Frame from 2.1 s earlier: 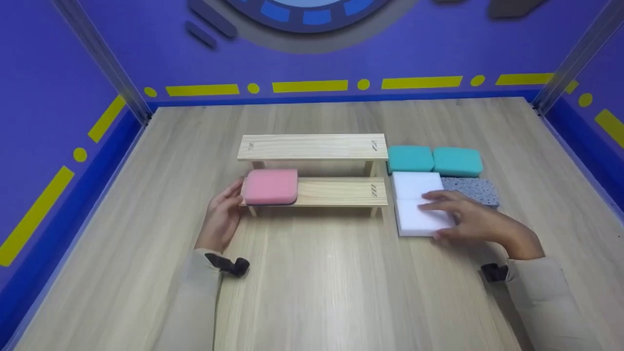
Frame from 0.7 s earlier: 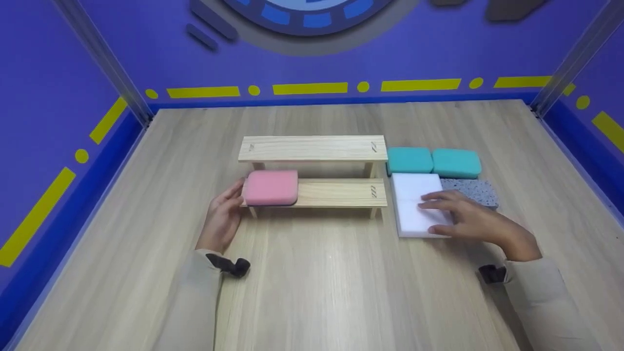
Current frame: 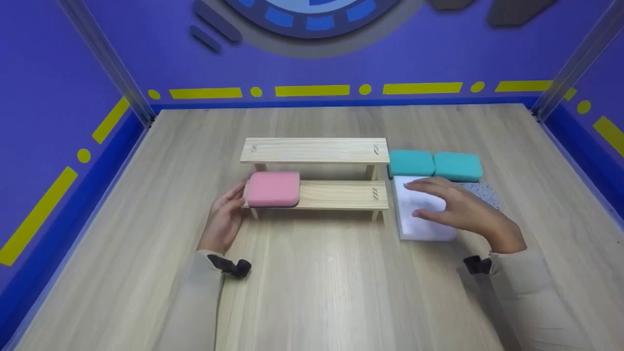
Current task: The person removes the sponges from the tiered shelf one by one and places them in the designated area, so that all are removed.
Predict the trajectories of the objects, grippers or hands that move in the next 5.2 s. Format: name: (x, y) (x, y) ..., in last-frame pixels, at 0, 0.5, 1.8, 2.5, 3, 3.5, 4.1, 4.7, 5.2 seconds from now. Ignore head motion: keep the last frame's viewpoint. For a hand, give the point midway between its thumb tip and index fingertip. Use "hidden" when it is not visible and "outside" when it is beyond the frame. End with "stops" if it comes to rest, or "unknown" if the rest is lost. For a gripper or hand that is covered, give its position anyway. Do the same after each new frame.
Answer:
pink sponge: (273, 189) (273, 189) (273, 189) (273, 189) (272, 189) (272, 189) (276, 194) (280, 198) (289, 202)
right hand: (414, 205) (388, 194) (321, 187) (296, 192) (281, 194) (276, 197) (279, 201) (284, 205) (294, 207)

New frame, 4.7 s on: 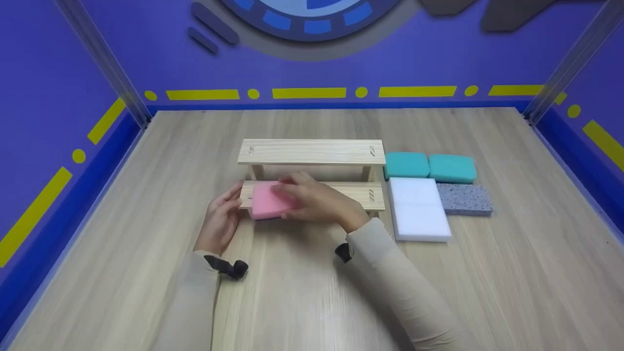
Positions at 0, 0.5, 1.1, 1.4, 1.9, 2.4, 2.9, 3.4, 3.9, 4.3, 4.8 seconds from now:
pink sponge: (277, 199) (286, 203) (305, 199) (315, 198) (337, 199) (360, 199) (382, 198) (401, 199) (421, 203) (440, 204) (458, 208)
right hand: (281, 205) (291, 208) (310, 206) (320, 205) (341, 205) (366, 205) (387, 205) (405, 207) (425, 211) (443, 212) (460, 215)

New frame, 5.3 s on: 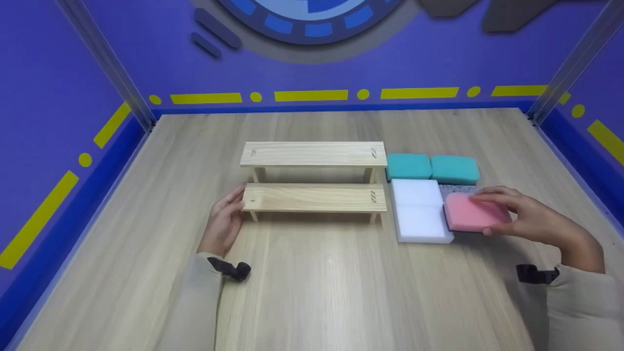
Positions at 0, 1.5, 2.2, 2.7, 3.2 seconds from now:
pink sponge: (477, 213) (483, 224) (480, 227) (480, 227) hidden

